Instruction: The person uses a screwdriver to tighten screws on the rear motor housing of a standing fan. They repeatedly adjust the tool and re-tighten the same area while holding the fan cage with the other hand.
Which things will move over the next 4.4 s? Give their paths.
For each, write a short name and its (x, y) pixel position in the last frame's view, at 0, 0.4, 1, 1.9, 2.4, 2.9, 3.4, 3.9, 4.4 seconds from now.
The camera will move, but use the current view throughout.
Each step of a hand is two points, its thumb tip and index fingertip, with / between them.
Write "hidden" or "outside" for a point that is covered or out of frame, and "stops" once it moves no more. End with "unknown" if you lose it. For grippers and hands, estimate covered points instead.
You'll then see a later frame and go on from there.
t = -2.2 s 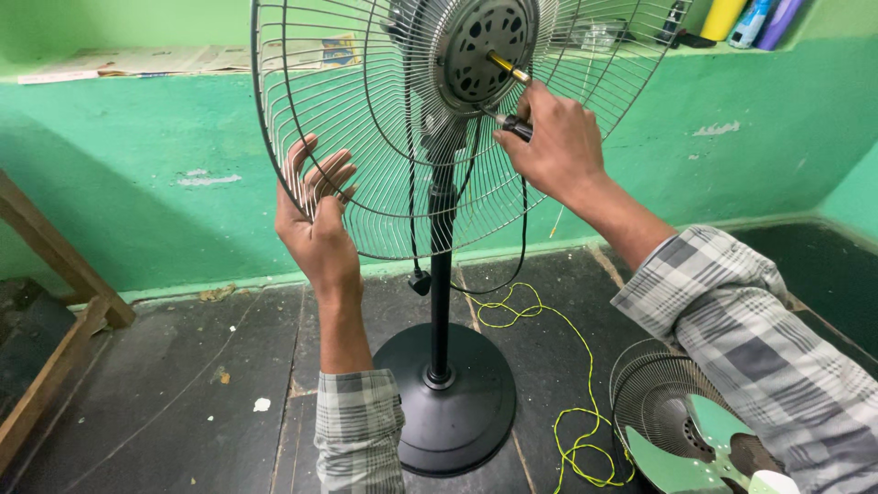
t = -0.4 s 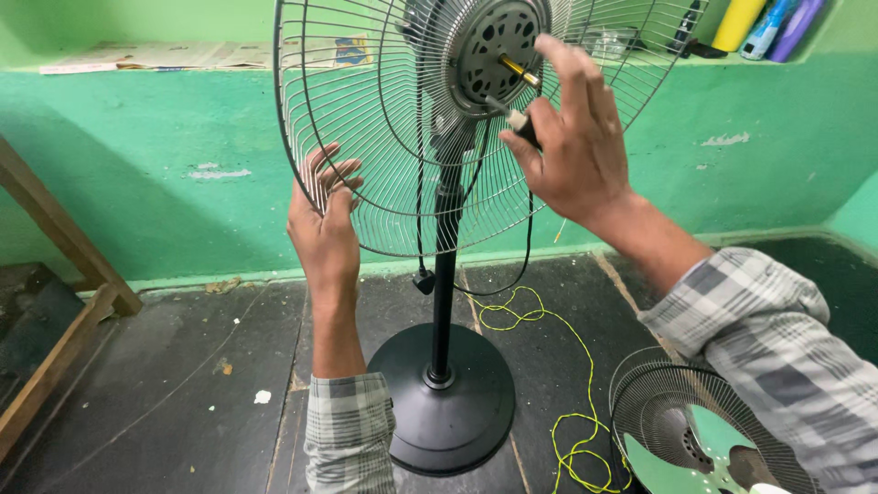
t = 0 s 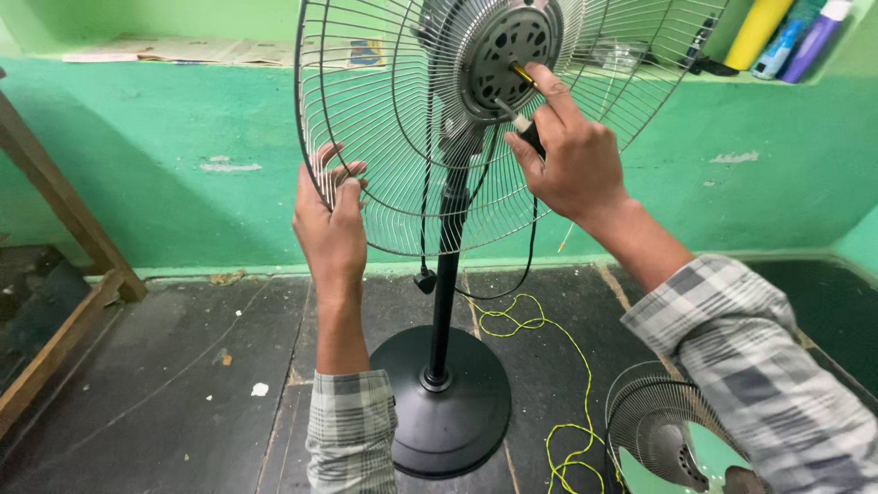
left hand: (348, 180)/(336, 143) (372, 184)/(290, 136) (381, 207)/(308, 144) (370, 193)/(304, 137) (368, 197)/(302, 142) (372, 196)/(305, 140) (383, 199)/(308, 141) stops
right hand: (509, 139)/(541, 137) (499, 124)/(525, 128) (508, 117)/(529, 133) (513, 149)/(539, 145) (506, 143)/(536, 142) (516, 137)/(527, 141) stops

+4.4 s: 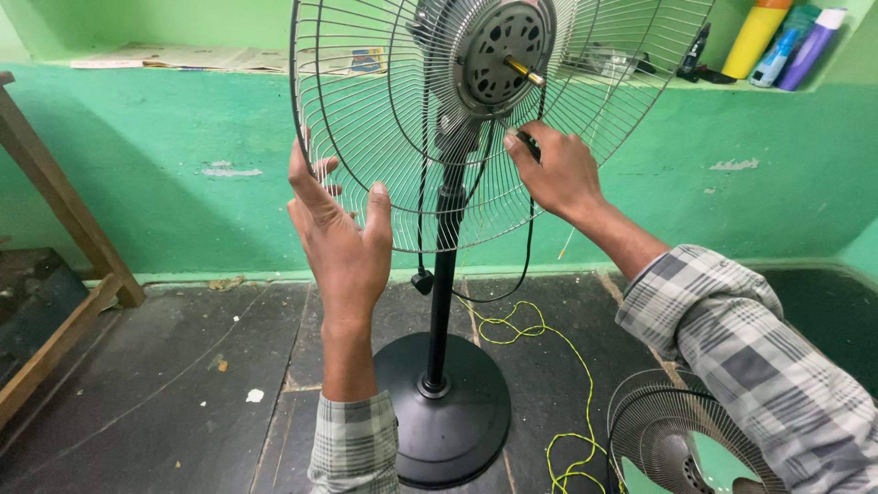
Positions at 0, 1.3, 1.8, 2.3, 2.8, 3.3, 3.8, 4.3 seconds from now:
right hand: (506, 138)/(519, 143) (505, 129)/(507, 147) (512, 145)/(524, 132) (514, 134)/(520, 132) (510, 130)/(517, 128) (509, 132)/(522, 128) (511, 127)/(536, 138) (515, 126)/(545, 135)

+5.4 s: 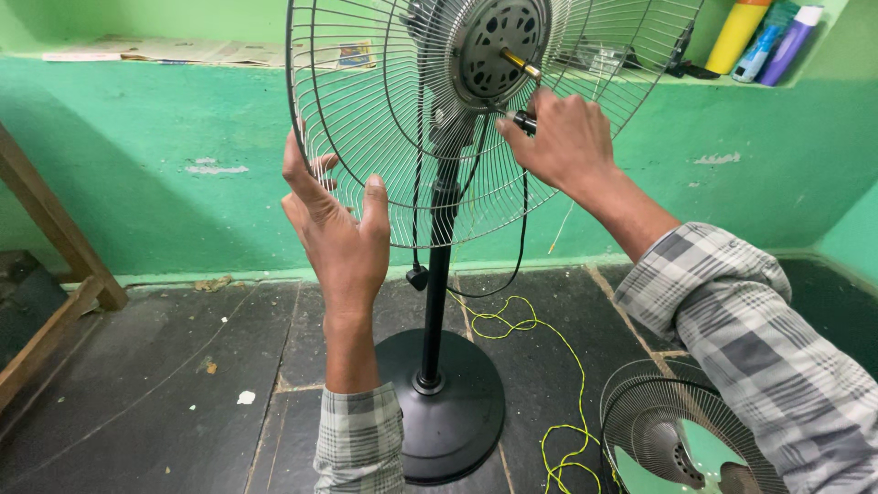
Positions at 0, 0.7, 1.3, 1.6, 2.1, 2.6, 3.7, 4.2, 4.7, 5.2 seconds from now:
black-handled screwdriver: (524, 122) (530, 119) (523, 122) (530, 121) (531, 124) (528, 126) (473, 182) (401, 186) (355, 181) (369, 190)
left hand: (377, 186)/(296, 129) (376, 188)/(295, 131) (376, 187)/(295, 131) (379, 187)/(296, 128) (380, 187)/(299, 128) (380, 188)/(298, 127) (461, 191)/(442, 177) (414, 180)/(398, 175) (376, 173)/(348, 165) (385, 185)/(358, 177)
right hand: (504, 122)/(542, 128) (510, 114)/(542, 128) (506, 131)/(537, 115) (510, 114)/(539, 129) (511, 118)/(538, 131) (507, 127)/(539, 120) (485, 164)/(477, 149) (485, 138)/(494, 129) (489, 105)/(500, 107) (486, 113)/(500, 109)

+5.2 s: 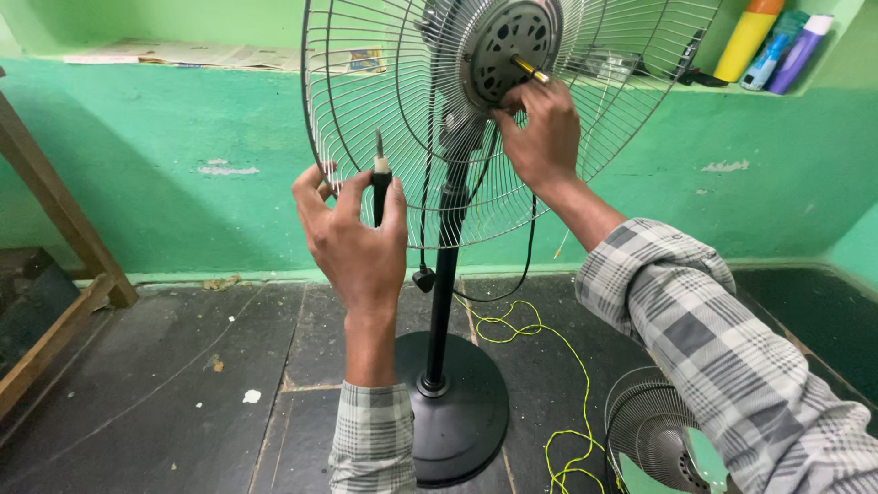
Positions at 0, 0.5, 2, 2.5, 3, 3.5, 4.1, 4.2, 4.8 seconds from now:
black-handled screwdriver: (380, 188) (387, 188) (389, 189) (391, 189) (393, 190) (393, 190) (392, 190) (393, 190) (474, 159)
left hand: (396, 184)/(370, 175) (402, 188)/(379, 178) (403, 191)/(382, 182) (404, 189)/(383, 181) (406, 191)/(385, 182) (406, 190)/(385, 182) (405, 193)/(385, 183) (406, 191)/(386, 184) (489, 164)/(458, 143)
right hand: (495, 115)/(509, 112) (497, 114)/(512, 119) (503, 105)/(505, 128) (505, 101)/(503, 130) (501, 104)/(503, 131) (503, 104)/(510, 126) (500, 116)/(512, 117) (503, 121)/(514, 120) (506, 285)/(507, 280)

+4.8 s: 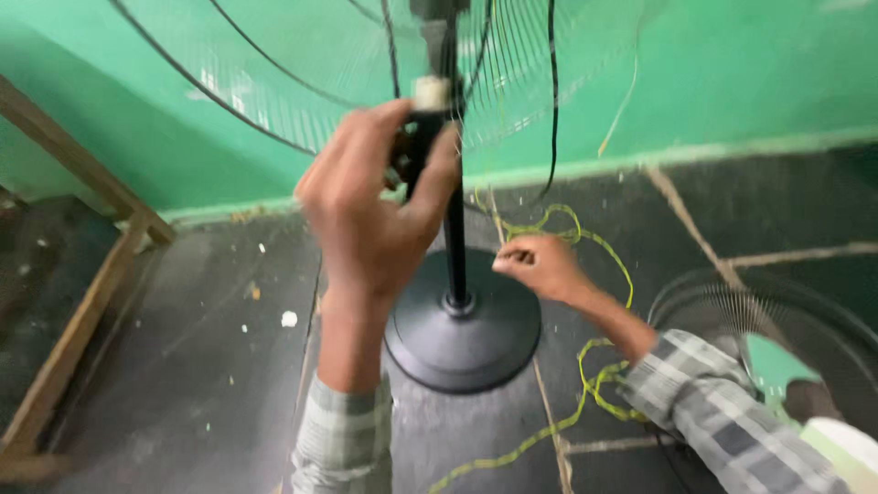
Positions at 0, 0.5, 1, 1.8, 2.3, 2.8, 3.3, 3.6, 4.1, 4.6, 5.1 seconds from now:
black-handled screwdriver: (425, 130) (473, 240) (468, 228) (501, 279) (531, 310) (566, 312) (573, 316) (576, 313) (561, 318) (548, 281) (494, 38)
left hand: (441, 135)/(407, 113) (473, 255)/(466, 241) (470, 241)/(460, 229) (511, 276)/(497, 246) (532, 293)/(530, 275) (545, 294)/(548, 285) (531, 291)/(532, 273) (469, 225)/(454, 229) (366, 186)/(367, 205) (335, 176)/(336, 193) (323, 171)/(267, 146)
right hand: (498, 264)/(499, 259) (506, 327)/(508, 319) (495, 346)/(498, 340) (532, 297)/(504, 280) (531, 316)/(523, 304) (544, 315)/(565, 301) (547, 316)/(574, 303) (551, 311)/(579, 299) (541, 322)/(562, 304) (530, 285)/(537, 256) (479, 45)/(482, 21)

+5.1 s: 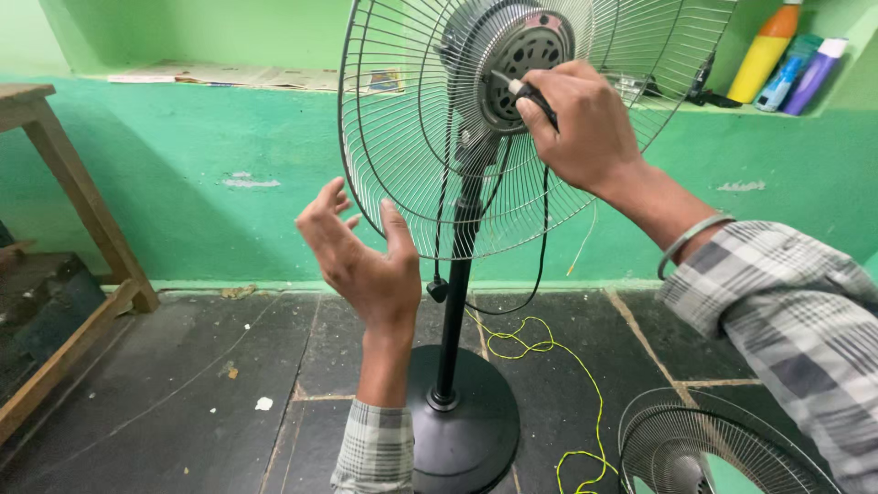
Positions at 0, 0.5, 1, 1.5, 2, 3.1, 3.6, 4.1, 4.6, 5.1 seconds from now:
black-handled screwdriver: (534, 99) (518, 111) (518, 114) (525, 110) (527, 110) (525, 101) (517, 110) (514, 106) (522, 102) (526, 94)
left hand: (386, 203)/(345, 182) (381, 207)/(344, 185) (380, 209)/(351, 186) (370, 210)/(351, 186) (370, 209)/(351, 187) (374, 210)/(353, 186) (373, 213)/(350, 174) stops
right hand: (521, 104)/(524, 85) (508, 112)/(504, 87) (508, 113)/(502, 86) (513, 110)/(505, 83) (514, 111)/(508, 85) (504, 88)/(527, 126) (509, 88)/(502, 119) (499, 103)/(521, 106) (501, 104)/(539, 96) (502, 97)/(544, 95)

